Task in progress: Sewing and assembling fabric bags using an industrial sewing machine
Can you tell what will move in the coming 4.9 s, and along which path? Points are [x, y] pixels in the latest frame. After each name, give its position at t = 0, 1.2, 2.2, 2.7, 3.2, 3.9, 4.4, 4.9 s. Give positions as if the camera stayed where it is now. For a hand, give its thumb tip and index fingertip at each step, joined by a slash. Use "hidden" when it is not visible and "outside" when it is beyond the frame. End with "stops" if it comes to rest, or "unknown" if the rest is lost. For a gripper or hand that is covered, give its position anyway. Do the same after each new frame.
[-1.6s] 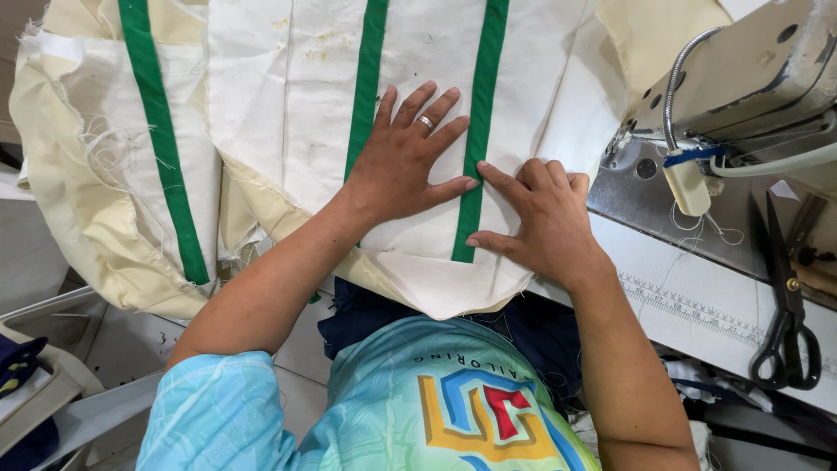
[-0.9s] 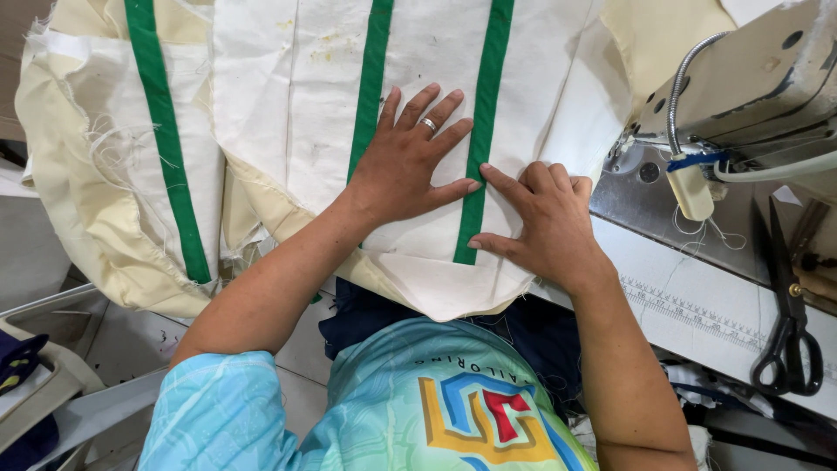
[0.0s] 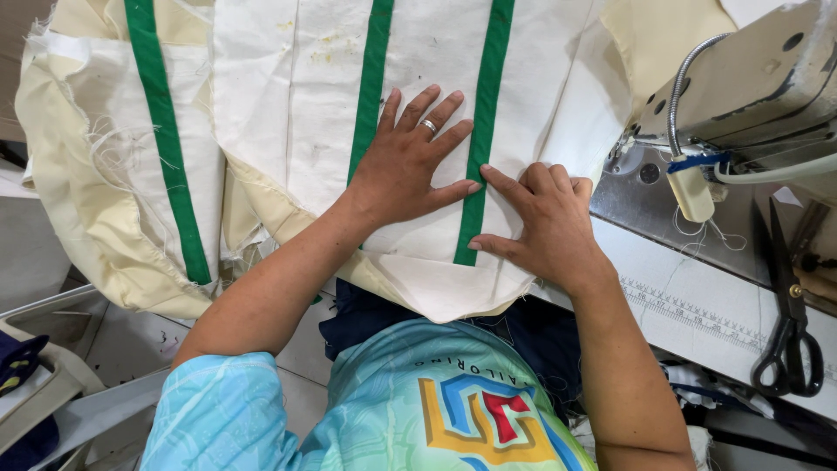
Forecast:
left hand: [478, 186]/[471, 126] [462, 177]/[469, 130] [463, 162]/[469, 130] stops
right hand: [472, 247]/[484, 170] [492, 210]/[465, 185] [483, 274]/[457, 257] unknown

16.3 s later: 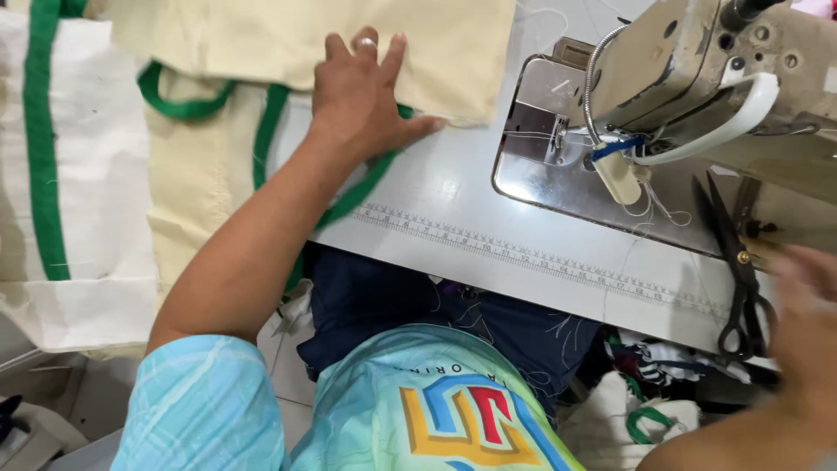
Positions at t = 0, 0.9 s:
cream fabric bag with green handles: [320, 46] [303, 89]
black tailor scissors: [741, 272] [585, 225]
left hand: [447, 122]/[397, 33] [428, 157]/[384, 79]
right hand: [781, 264]/[784, 251] [503, 174]/[522, 175]

